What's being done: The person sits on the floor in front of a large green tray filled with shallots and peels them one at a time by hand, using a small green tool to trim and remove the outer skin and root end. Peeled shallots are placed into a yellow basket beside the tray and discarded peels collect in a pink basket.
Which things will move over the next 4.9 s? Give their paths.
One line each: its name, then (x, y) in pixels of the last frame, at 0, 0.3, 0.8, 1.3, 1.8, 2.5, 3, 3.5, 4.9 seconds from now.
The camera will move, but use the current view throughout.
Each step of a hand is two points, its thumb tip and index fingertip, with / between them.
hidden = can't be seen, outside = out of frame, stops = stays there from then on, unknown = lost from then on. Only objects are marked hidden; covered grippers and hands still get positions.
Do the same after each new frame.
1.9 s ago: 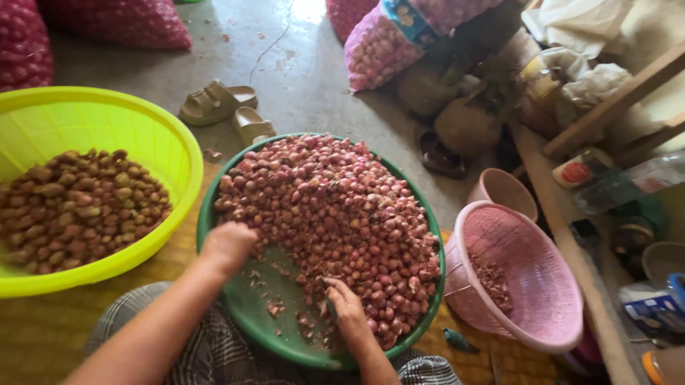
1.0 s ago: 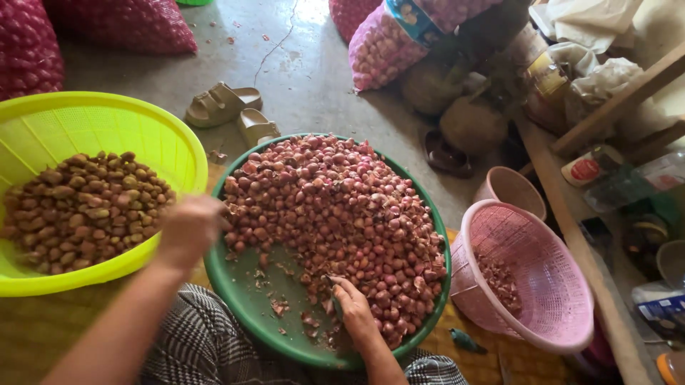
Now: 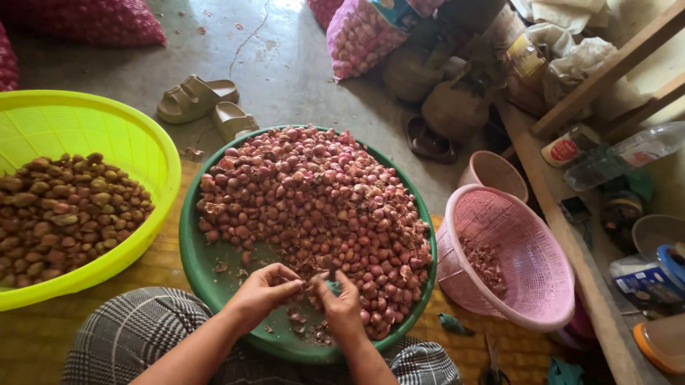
small green-handled knife: (333, 284) (312, 295) (310, 293) (319, 295) (311, 296) (315, 294) (340, 285) (335, 289) (312, 285)
left hand: (297, 282)/(299, 280) (292, 275)/(296, 271) (294, 279)/(294, 280) (293, 278)/(296, 272) (289, 270)/(289, 265) (303, 280)/(299, 282) (236, 237)/(229, 232) (257, 226)/(260, 225) (297, 273)/(299, 266)
right hand: (316, 280)/(315, 279) (316, 287)/(308, 270) (308, 293)/(303, 280) (327, 285)/(318, 271) (316, 285)/(308, 275) (297, 294)/(300, 287) (323, 280)/(325, 278) (319, 291)/(320, 282) (315, 291)/(311, 270)

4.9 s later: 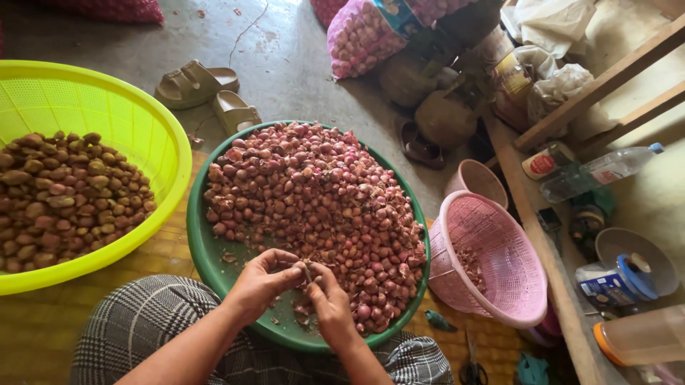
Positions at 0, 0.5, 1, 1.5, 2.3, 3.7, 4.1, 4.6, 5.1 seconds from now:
small green-handled knife: (310, 280) (314, 288) (322, 300) (327, 301) (330, 298) (304, 279) (307, 292) (328, 292) (319, 279)
small red shallot: (302, 266) (308, 280) (305, 274) (306, 273) hidden hidden hidden hidden hidden
left hand: (295, 268)/(296, 261) (304, 282)/(305, 274) (302, 278)/(300, 262) (300, 279)/(302, 265) (250, 232)/(250, 235) (291, 266)/(292, 264) (295, 276)/(293, 274) (255, 216)/(261, 212) (293, 252)/(290, 249)
right hand: (313, 285)/(309, 265) (314, 280)/(309, 272) (323, 284)/(313, 272) (329, 287)/(320, 272) (332, 283)/(322, 269) (307, 279)/(301, 262) (311, 281)/(306, 275) (331, 275)/(326, 260) (301, 278)/(305, 262)

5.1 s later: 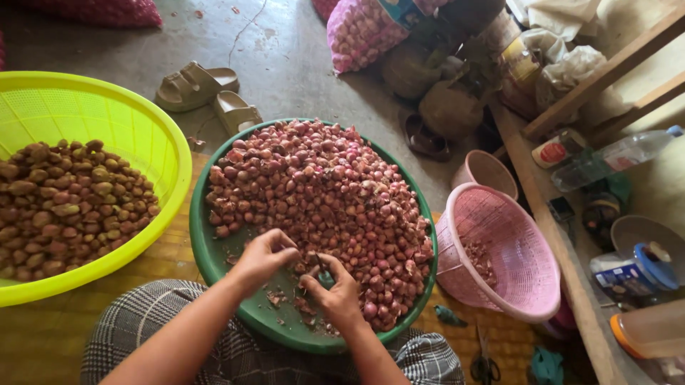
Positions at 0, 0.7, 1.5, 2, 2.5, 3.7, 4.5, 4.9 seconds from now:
small green-handled knife: (325, 277) (335, 278) (321, 291) (321, 288) (317, 292) (339, 286) (326, 292) (322, 283)
small red shallot: (294, 249) (316, 271) (309, 270) (310, 272) (309, 271) hidden hidden hidden
small red shallot: hidden hidden hidden hidden hidden hidden (266, 230) (311, 272)
left hand: (299, 251)/(295, 248) (309, 272)/(310, 270) (308, 276)/(302, 269) (309, 278)/(307, 267) (310, 278)/(303, 268) (239, 215)/(228, 201) (271, 231)/(270, 228) (308, 274)/(303, 272)
right hand: (307, 277)/(311, 261) (315, 271)/(315, 270) (327, 279)/(318, 264) (325, 283)/(318, 270) (322, 283)/(312, 271) (341, 271)/(331, 260) (326, 273)/(316, 265) (302, 283)/(322, 247)

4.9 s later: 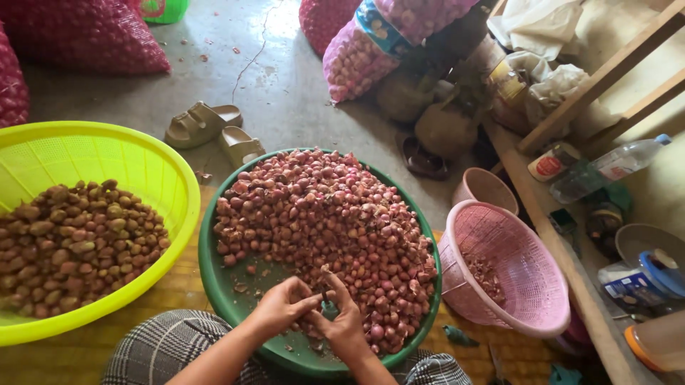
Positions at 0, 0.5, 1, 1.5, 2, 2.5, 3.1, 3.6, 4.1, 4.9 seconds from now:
small green-handled knife: (329, 307) (348, 300) (340, 304) (338, 303) (331, 298) (330, 295) (313, 299) (314, 300) (319, 305) (321, 312)
small red shallot: hidden hidden hidden hidden (276, 258) (309, 292) (306, 288) (307, 288) (313, 297) (308, 292)
left hand: (315, 299)/(309, 298) (252, 254)/(260, 248) (262, 249)/(258, 246) (240, 225)/(248, 220) (278, 261)/(279, 252) (301, 293)/(302, 290) (301, 291)/(302, 286) (301, 291)/(304, 288) (311, 305)/(309, 303) (305, 301)/(307, 282)
right hand: (309, 309)/(327, 271) (333, 300)/(340, 277) (326, 305)/(329, 286) (323, 305)/(325, 289) (313, 300)/(315, 279) (313, 294)/(314, 294) (314, 302)/(309, 284) (315, 303)/(310, 291) (317, 300)/(316, 295) (328, 299)/(317, 288)

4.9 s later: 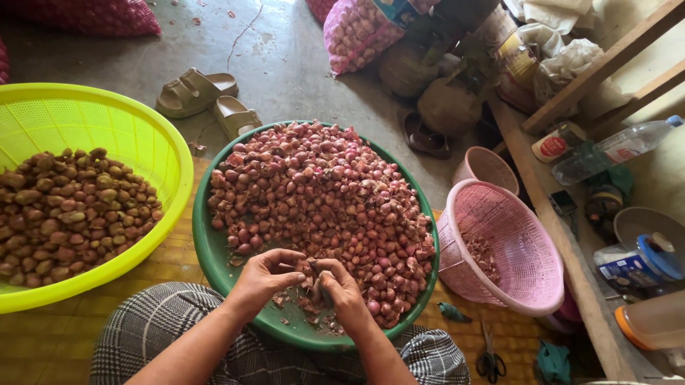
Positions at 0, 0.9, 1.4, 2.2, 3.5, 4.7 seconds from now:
small green-handled knife: (318, 287) (316, 286) (320, 288) (321, 282) (316, 290) (336, 276)
right hand: (325, 274)/(313, 264) (321, 276)/(310, 263) (326, 278)/(314, 262) (324, 284)/(316, 264) (321, 276)/(308, 262) (324, 270)/(325, 252)

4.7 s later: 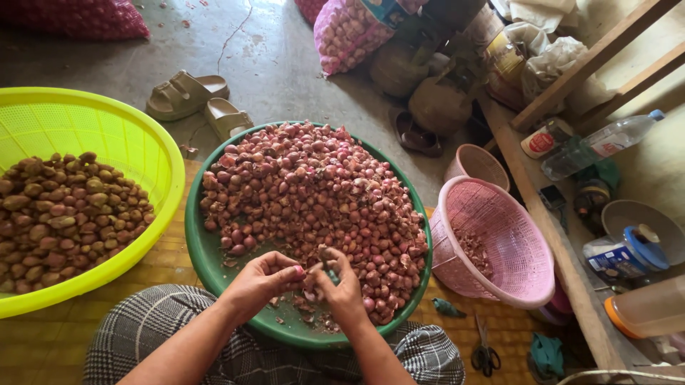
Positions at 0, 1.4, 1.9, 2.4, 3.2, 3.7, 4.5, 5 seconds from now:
small green-handled knife: (331, 275) (326, 291) (301, 278) (320, 285) (318, 280) (304, 285) (316, 288) (315, 287)
left hand: (294, 268)/(297, 266) (253, 240)/(256, 241) (286, 265)/(287, 259) (261, 236)/(267, 228) (294, 279)/(295, 277) (293, 275)/(292, 272) (302, 284)/(297, 282) (299, 280)/(299, 281)
right hand: (319, 269)/(320, 251) (328, 275)/(318, 260) (301, 281)/(297, 260) (324, 269)/(313, 256) (298, 277)/(297, 274) (305, 285)/(300, 271) (303, 287)/(305, 279) (296, 287)/(300, 279)

